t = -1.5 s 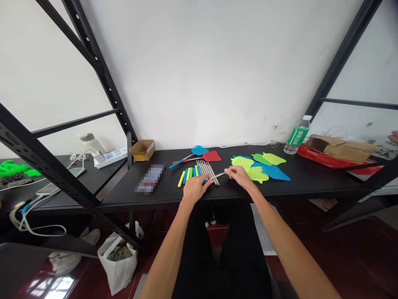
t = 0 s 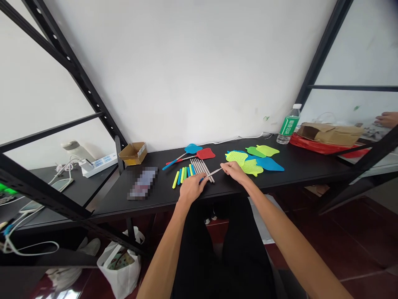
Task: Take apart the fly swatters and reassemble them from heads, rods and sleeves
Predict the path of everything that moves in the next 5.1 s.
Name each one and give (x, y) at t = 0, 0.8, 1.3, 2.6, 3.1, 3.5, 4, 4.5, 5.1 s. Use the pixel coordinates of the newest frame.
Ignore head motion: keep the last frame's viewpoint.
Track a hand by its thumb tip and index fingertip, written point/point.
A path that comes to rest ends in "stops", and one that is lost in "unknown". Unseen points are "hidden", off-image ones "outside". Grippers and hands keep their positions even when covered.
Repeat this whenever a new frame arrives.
metal rod: (213, 173) (213, 174) (210, 179) (205, 179) stops
blue swatter head: (269, 164) (269, 164) (269, 164) (268, 164) (275, 157) (268, 152) stops
left hand: (208, 178)/(208, 177) (207, 178)/(207, 177) (202, 186)/(202, 182) (194, 190)/(196, 183) stops
right hand: (221, 164)/(229, 172) (220, 168)/(222, 174) (260, 164)/(257, 164) (266, 167)/(277, 156) (280, 159)/(278, 162) (278, 164)/(277, 162) (271, 159)/(287, 150) (261, 155)/(281, 144) (261, 154)/(278, 142)

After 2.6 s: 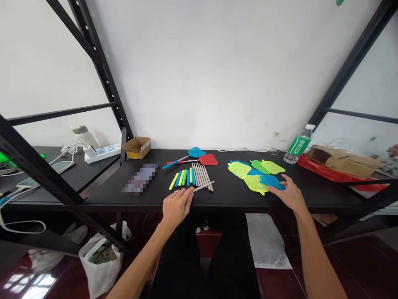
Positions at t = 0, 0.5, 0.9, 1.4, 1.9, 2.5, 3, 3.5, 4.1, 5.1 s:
blue swatter head: (272, 181) (280, 176) (273, 169) (273, 169) (273, 169) (271, 167) (278, 158) (284, 163) (235, 182) (226, 195)
right hand: (269, 185)/(282, 175) (286, 179)/(282, 181) (283, 184)/(282, 181) (275, 176)/(294, 171) (266, 171)/(288, 163) (266, 169)/(285, 161) (280, 163)/(289, 161) (285, 165)/(286, 164) (237, 191)/(241, 174) (235, 207)/(230, 195)

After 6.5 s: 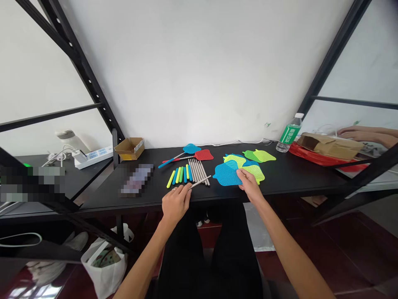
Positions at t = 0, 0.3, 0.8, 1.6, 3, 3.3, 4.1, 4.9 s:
right hand: (237, 170)/(233, 174) (236, 170)/(232, 172) (237, 170)/(233, 166) (238, 181)/(232, 168) (237, 177)/(234, 165) (237, 173)/(234, 170) (241, 173)/(239, 164) (238, 173)/(237, 170)

